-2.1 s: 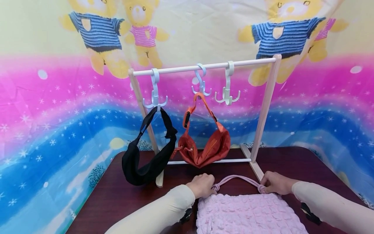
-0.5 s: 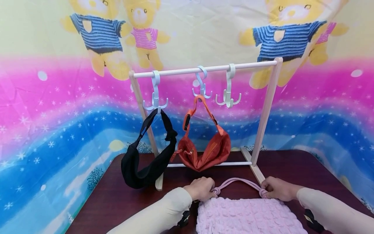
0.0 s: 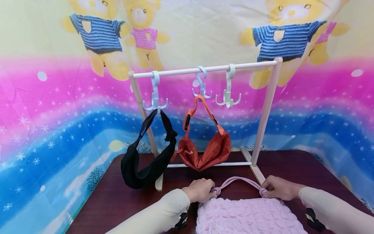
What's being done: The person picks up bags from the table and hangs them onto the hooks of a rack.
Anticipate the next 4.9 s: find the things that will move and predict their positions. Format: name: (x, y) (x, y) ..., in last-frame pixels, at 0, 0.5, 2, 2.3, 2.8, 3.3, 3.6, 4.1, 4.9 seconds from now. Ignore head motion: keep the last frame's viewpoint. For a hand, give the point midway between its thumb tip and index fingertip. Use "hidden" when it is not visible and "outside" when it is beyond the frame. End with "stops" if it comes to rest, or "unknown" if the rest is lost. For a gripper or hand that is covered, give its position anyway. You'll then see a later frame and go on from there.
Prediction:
pink quilted handbag: (247, 217) (248, 217) (249, 213) (250, 212) (251, 211) (251, 209) (251, 209) (251, 207) (250, 205)
left hand: (217, 197) (216, 196) (219, 187) (221, 185) (222, 182) (222, 179) (222, 177) (222, 175) (221, 170)

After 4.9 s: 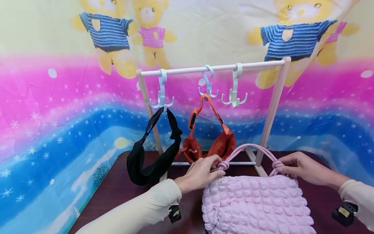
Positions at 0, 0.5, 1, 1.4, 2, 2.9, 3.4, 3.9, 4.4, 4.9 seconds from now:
pink quilted handbag: (255, 205) (254, 203) (255, 201) (254, 199) (252, 194) (251, 190) (250, 189) (250, 188) (249, 186) (247, 184)
left hand: (226, 169) (226, 165) (226, 163) (226, 161) (227, 157) (226, 156) stops
right hand: (278, 169) (277, 164) (278, 163) (277, 161) (275, 158) (273, 156) (273, 155) (273, 154) stops

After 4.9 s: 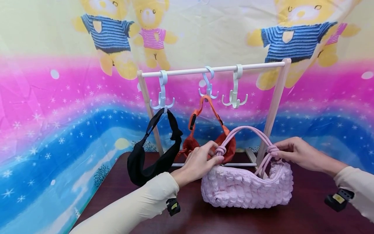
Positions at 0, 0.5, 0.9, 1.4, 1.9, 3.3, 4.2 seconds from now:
pink quilted handbag: (247, 185) (247, 182) (246, 180) (245, 178) (246, 176) (245, 171) (244, 168)
left hand: (225, 154) (225, 152) (224, 150) (223, 148) (223, 147) (220, 141) (219, 137)
right hand: (272, 154) (272, 151) (272, 148) (272, 147) (273, 143) (272, 136) (271, 133)

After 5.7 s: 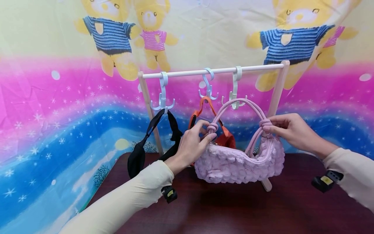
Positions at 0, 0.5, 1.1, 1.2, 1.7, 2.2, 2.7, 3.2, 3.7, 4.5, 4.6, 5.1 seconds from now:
pink quilted handbag: (240, 163) (239, 162) (236, 159) (237, 159) (235, 158) (234, 158) (234, 159) (234, 160) (233, 162) (234, 163) stops
right hand: (265, 126) (264, 125) (263, 123) (262, 123) (261, 122) (260, 123) (260, 124) (259, 125) (258, 128) (258, 130) stops

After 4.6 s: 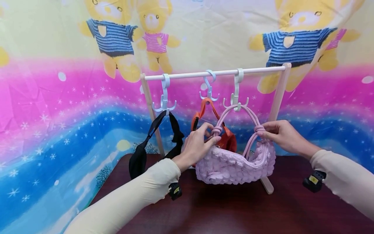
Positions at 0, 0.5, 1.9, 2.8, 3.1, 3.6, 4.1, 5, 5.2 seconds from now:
left hand: (221, 134) (220, 135) (221, 138) (221, 140) stops
right hand: (260, 132) (259, 134) (257, 136) (255, 138) (254, 139) stops

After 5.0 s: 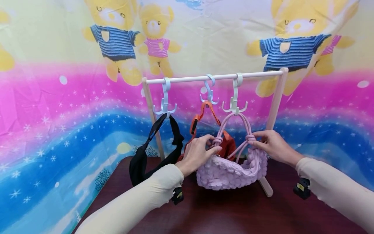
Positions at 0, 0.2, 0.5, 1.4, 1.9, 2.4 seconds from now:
left hand: (221, 145) (221, 144) (220, 144) (215, 142) (212, 141) unknown

